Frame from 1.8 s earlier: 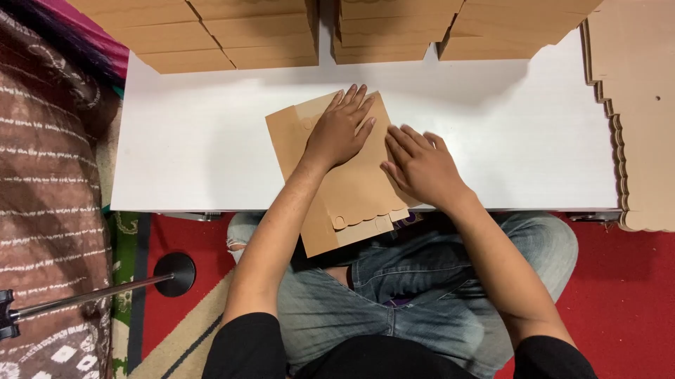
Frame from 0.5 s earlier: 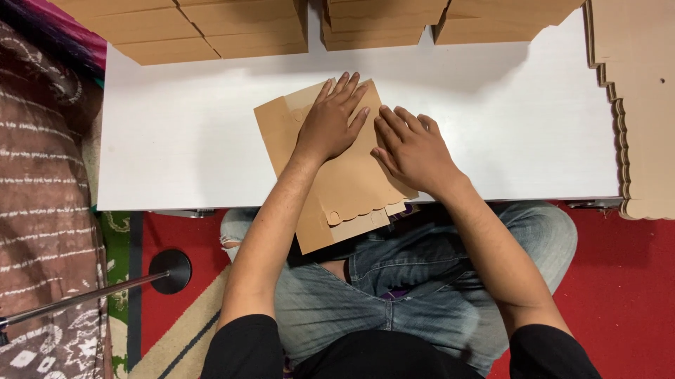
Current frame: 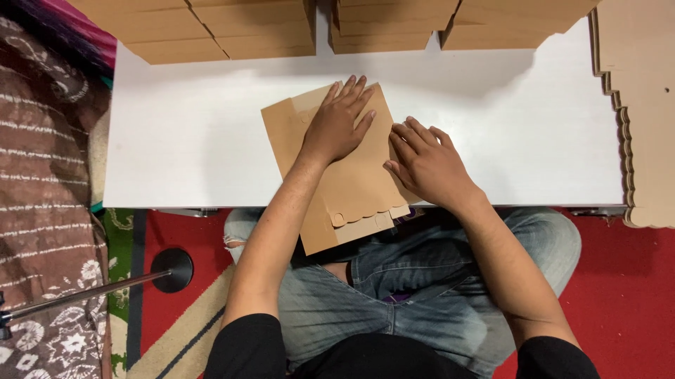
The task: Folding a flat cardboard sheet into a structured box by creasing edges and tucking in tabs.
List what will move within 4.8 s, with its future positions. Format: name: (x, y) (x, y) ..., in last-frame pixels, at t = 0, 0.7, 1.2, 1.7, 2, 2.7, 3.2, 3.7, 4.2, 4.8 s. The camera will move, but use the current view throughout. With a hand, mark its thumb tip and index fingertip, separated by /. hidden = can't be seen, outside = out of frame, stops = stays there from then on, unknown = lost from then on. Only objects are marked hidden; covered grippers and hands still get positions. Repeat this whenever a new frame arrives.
right hand: (388, 163)/(391, 135) (386, 161)/(390, 126) (388, 160)/(390, 127) (387, 158)/(391, 126) (387, 158)/(387, 129) (387, 158)/(386, 129) (386, 158)/(385, 129) (387, 157)/(386, 126) (374, 149)/(381, 117) (382, 156)/(384, 128)

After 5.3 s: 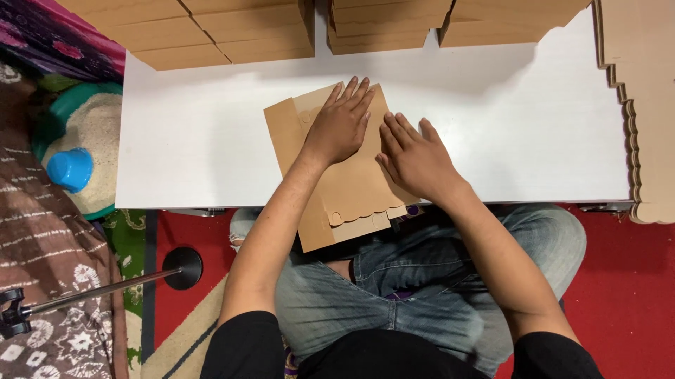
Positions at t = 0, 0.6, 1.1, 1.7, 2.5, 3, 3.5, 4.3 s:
left hand: (367, 113)/(374, 90) (369, 116)/(378, 93) (371, 117)/(378, 94) (370, 116)/(378, 94) (371, 115)/(379, 95) (374, 117)/(379, 95) (377, 119)/(379, 93) (381, 120)/(378, 94)
right hand: (378, 154)/(382, 126) (376, 149)/(380, 120) (387, 176)/(387, 145) (376, 150)/(382, 119) (380, 150)/(380, 126) (382, 150)/(381, 126) (383, 151)/(383, 130) (394, 147)/(396, 147)

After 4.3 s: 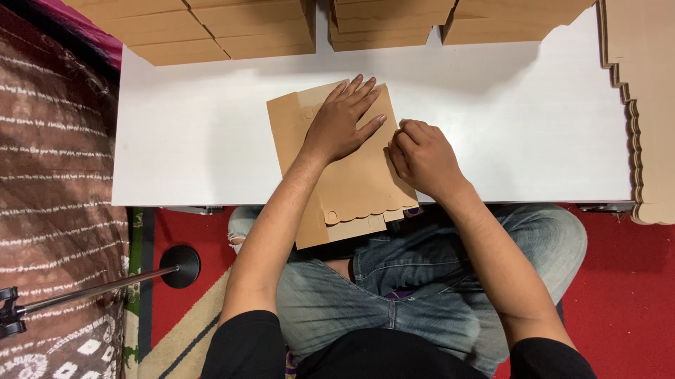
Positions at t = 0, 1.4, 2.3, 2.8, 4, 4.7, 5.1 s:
brown cardboard box blank: (342, 164) (341, 165) (339, 163) (325, 150) (326, 149) (345, 153) (345, 153)
left hand: (383, 118)/(380, 92) (382, 120)/(380, 92) (374, 116)/(377, 99) (372, 118)/(377, 102) (387, 133)/(392, 108) (415, 155)/(416, 117) (417, 163)/(416, 118)
right hand: (395, 145)/(398, 146) (400, 189)/(399, 147) (398, 191)/(397, 149) (384, 185)/(384, 160) (390, 158)/(400, 155) (426, 135)/(441, 129) (423, 134)/(428, 127)

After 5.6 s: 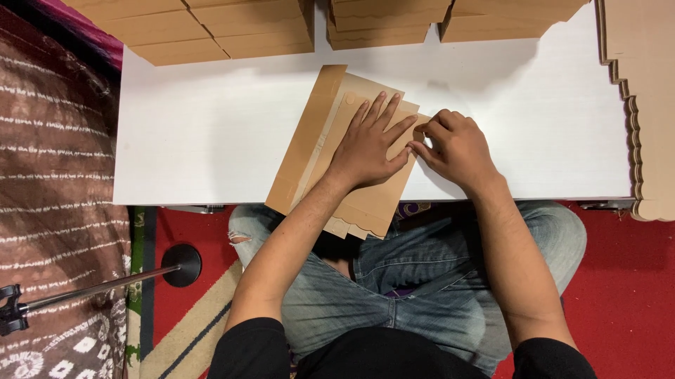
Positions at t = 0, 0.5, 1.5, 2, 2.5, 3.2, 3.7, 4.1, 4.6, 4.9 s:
left hand: (408, 153)/(416, 119) (402, 144)/(415, 118) (387, 125)/(403, 117) (360, 120)/(367, 133) (391, 120)/(389, 99) (390, 119)/(384, 110) (367, 135)/(379, 141) (383, 126)/(394, 116) (367, 118)/(373, 111) (372, 122)/(374, 116)
right hand: (414, 144)/(421, 133) (402, 167)/(412, 143) (404, 158)/(411, 148) (404, 155)/(412, 146) (383, 191)/(390, 180) (400, 155)/(403, 150) (414, 154)/(410, 150) (407, 149)/(406, 140) (384, 175)/(389, 168) (385, 168)/(383, 154)

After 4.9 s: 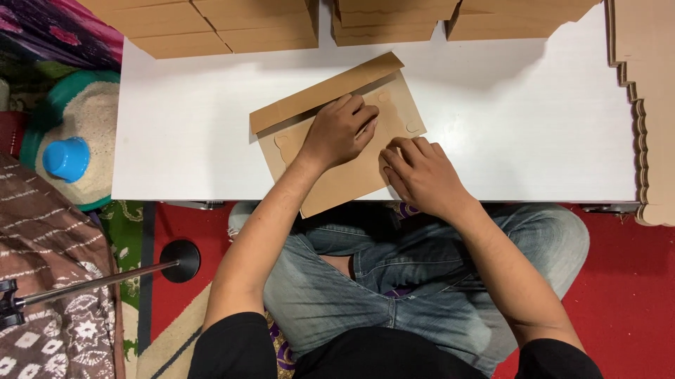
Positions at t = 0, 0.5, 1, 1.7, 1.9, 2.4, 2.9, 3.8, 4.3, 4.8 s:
left hand: (375, 119)/(377, 113) (373, 120)/(374, 115) (367, 113)/(369, 112) (361, 103)/(367, 84) (362, 104)/(368, 80) (365, 103)/(361, 82) (366, 105)/(362, 84) stops
right hand: (387, 167)/(385, 152) (388, 167)/(380, 149) (388, 166)/(384, 152) (389, 161)/(386, 153) (390, 162)/(386, 155) (396, 164)/(393, 158) (400, 170)/(392, 164) (381, 153)/(370, 126) (387, 161)/(384, 147) (387, 152)/(389, 149)

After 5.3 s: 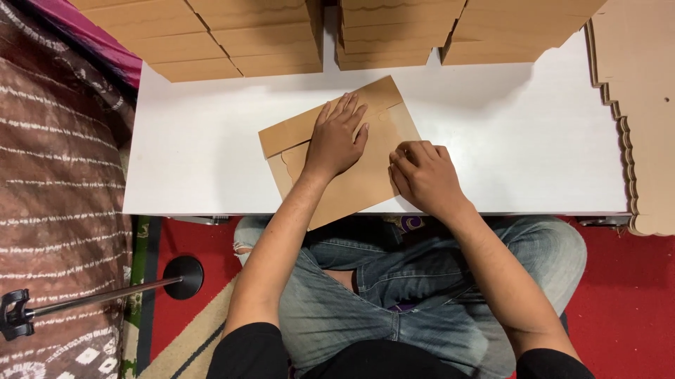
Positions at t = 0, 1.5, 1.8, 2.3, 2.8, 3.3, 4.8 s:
right hand: (394, 164)/(395, 161) (403, 180)/(400, 170) (388, 160)/(386, 146) (392, 167)/(390, 156) (391, 175)/(389, 159) (388, 172)/(387, 152) (394, 173)/(393, 165)

